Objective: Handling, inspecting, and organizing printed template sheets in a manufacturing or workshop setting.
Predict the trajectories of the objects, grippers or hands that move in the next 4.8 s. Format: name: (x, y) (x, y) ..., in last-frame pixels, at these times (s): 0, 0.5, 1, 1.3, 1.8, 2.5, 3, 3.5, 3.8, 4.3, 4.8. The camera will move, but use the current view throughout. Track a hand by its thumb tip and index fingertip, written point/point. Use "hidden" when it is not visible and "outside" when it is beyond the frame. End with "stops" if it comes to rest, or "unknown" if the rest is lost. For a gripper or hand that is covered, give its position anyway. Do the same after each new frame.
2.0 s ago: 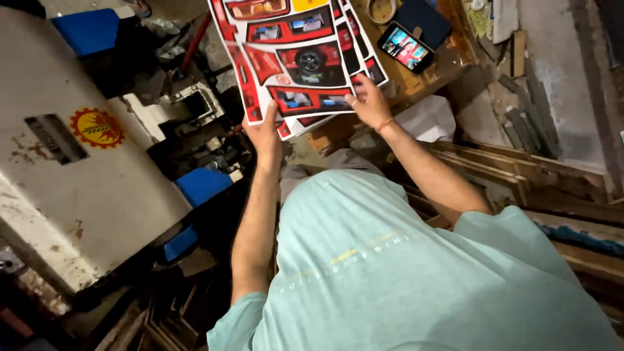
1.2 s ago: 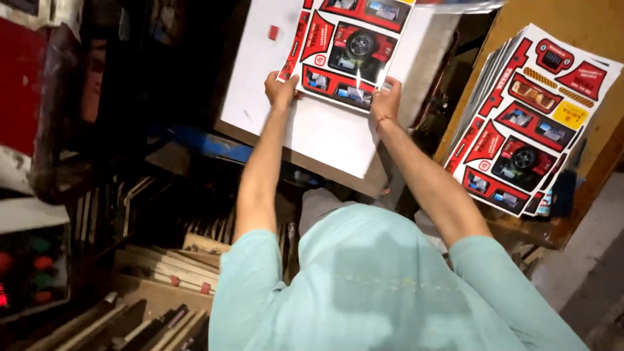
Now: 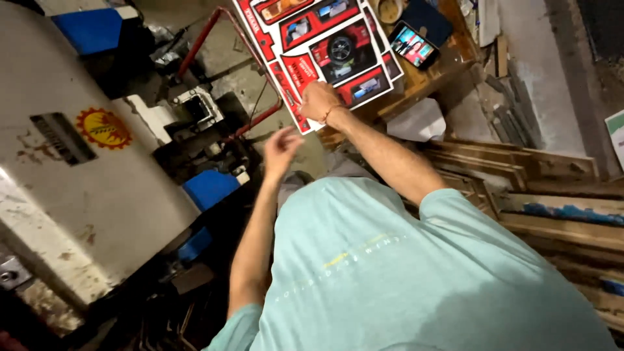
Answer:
red car sticker sheet: (317, 41) (287, 51) (103, 139) (94, 126) (51, 151) (51, 151) (51, 151) (51, 151) hidden hidden hidden
red car sticker sheet: hidden hidden (315, 21) (315, 21) (315, 21) (301, 54) (285, 61) (304, 47) (319, 32) (299, 44) (290, 51)
left hand: (300, 142)/(294, 128) (300, 103)/(290, 96) (132, 197)/(123, 193) (126, 175)/(125, 180) (123, 202)/(116, 206) (281, 150)/(278, 142) (284, 148)/(272, 136) (290, 133)/(289, 124) (305, 110)/(307, 111) (288, 128)/(276, 119) (287, 133)/(277, 123)
right hand: (299, 109)/(308, 107) (351, 77)/(344, 64) (205, 141)/(193, 116) (183, 121)/(171, 110) (182, 117)/(185, 112) (292, 122)/(293, 117) (281, 134)/(274, 124) (294, 123)/(298, 111) (315, 110)/(317, 99) (307, 121)/(290, 112) (302, 120)/(300, 103)

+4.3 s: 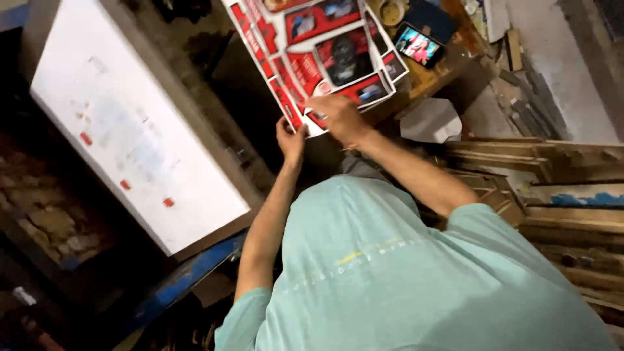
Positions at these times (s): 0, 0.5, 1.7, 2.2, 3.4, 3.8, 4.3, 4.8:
red car sticker sheet: (312, 39) (303, 47) (169, 102) (168, 100) hidden hidden hidden hidden
red car sticker sheet: hidden hidden (330, 24) (330, 24) (274, 75) (236, 93) (142, 143) (136, 141)
left hand: (305, 123)/(292, 115) (303, 128)/(293, 119) (155, 193)/(145, 189) (157, 171)/(153, 177) (267, 146)/(263, 141) (229, 153)/(222, 147) (156, 207)/(153, 209) (172, 193)/(171, 194)
right hand: (323, 111)/(305, 103) (318, 111)/(315, 94) (224, 135)/(212, 114) (206, 125)/(197, 115) (321, 138)/(322, 108) (307, 130)/(296, 119) (207, 158)/(200, 142) (203, 146)/(198, 139)

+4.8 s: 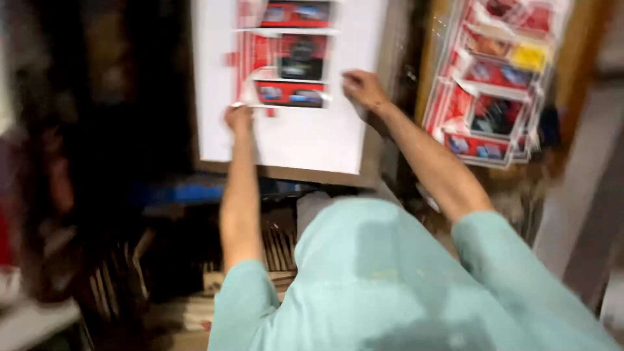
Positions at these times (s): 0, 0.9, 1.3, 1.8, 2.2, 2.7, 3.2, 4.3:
red car sticker sheet: (492, 83) (488, 82) (500, 83) (344, 51) (282, 26) (228, 19) stops
red car sticker sheet: hidden hidden hidden (474, 72) (474, 72) (474, 72) (459, 80) (344, 36)
left hand: (245, 103)/(243, 103) (439, 159)/(435, 146) (480, 125)/(474, 115) (298, 123)/(291, 113) (248, 88)/(239, 90) (218, 119)/(207, 116) (397, 152)/(395, 138) (295, 110)/(286, 100)
right hand: (346, 85)/(343, 75) (427, 133)/(430, 125) (493, 132)/(489, 122) (398, 112)/(394, 86) (330, 76)/(329, 62) (398, 98)/(419, 92) (415, 131)/(418, 129) (400, 104)/(401, 78)

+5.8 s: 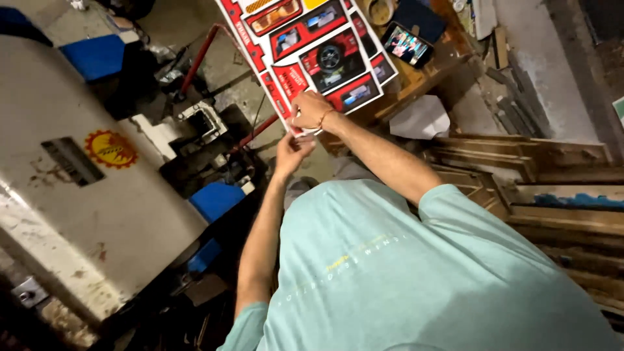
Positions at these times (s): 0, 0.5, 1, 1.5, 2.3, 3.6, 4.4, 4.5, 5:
red car sticker sheet: (304, 44) (289, 50) (122, 145) (121, 127) hidden (49, 194) hidden hidden hidden
red car sticker sheet: hidden hidden (306, 46) (306, 46) (295, 49) (77, 160) (11, 187) stops
left hand: (309, 142)/(301, 129) (288, 105)/(276, 98) (155, 208)/(149, 207) (154, 177)/(152, 183) (221, 171)/(214, 166) (130, 207)/(123, 205) (113, 232)/(105, 234) (108, 243)/(100, 245) (270, 155)/(255, 144)
right hand: (292, 121)/(298, 115) (345, 88)/(338, 77) (227, 137)/(213, 118) (207, 126)/(192, 115) (277, 125)/(287, 106) (189, 140)/(179, 122) (239, 117)/(251, 102) (256, 123)/(271, 101) (272, 132)/(278, 120)

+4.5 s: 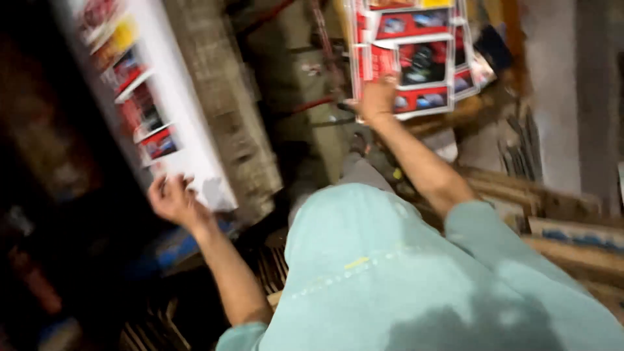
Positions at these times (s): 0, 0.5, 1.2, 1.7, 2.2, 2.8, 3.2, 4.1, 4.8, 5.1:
red car sticker sheet: (405, 39) (404, 43) (377, 41) (397, 38) (410, 38) (378, 29) (378, 67) (149, 61) (139, 64) hidden
red car sticker sheet: hidden hidden hidden hidden hidden hidden hidden (362, 19) (362, 19) (394, 41)
left hand: (175, 177)/(164, 176) (349, 135)/(338, 120) (335, 132)/(328, 124) (355, 116)/(348, 108) (374, 112)/(373, 118) (356, 110)/(349, 103) (361, 86)/(357, 78) (167, 145)/(154, 140) (154, 150)/(144, 153) (305, 139)/(297, 131)
right hand: (343, 101)/(365, 84) (352, 114)/(360, 104) (330, 106)/(332, 102) (357, 97)/(361, 90) unknown

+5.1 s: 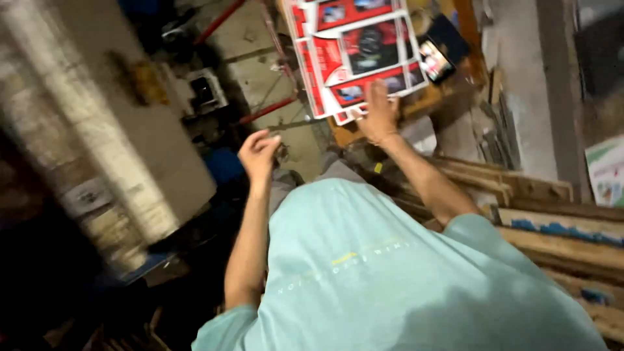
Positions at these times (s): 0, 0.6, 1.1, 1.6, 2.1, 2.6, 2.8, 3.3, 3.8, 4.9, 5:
red car sticker sheet: (353, 34) (308, 42) (244, 75) (128, 98) (115, 95) (115, 95) (115, 95) (115, 95) (115, 95) hidden hidden
red car sticker sheet: hidden hidden (339, 28) (339, 28) (339, 28) (348, 42) (347, 41) (315, 49) (160, 103) hidden hidden
left hand: (276, 140)/(268, 132) (294, 120)/(288, 114) (235, 143)/(228, 133) (133, 169)/(128, 172) (130, 180)/(120, 182) (230, 160)/(224, 154) (321, 142)/(319, 131) (324, 110)/(319, 103) (155, 183)/(150, 180) (135, 208)/(126, 205) (180, 188)/(173, 185)
right hand: (352, 112)/(372, 82) (350, 118)/(354, 94) (320, 119)/(306, 101) (196, 123)/(189, 106) (227, 108)/(223, 100) (328, 112)/(335, 109) (328, 115)/(334, 115) (374, 94)/(374, 77) (236, 136)/(225, 112) (315, 135)/(332, 128) (323, 133)/(334, 128)

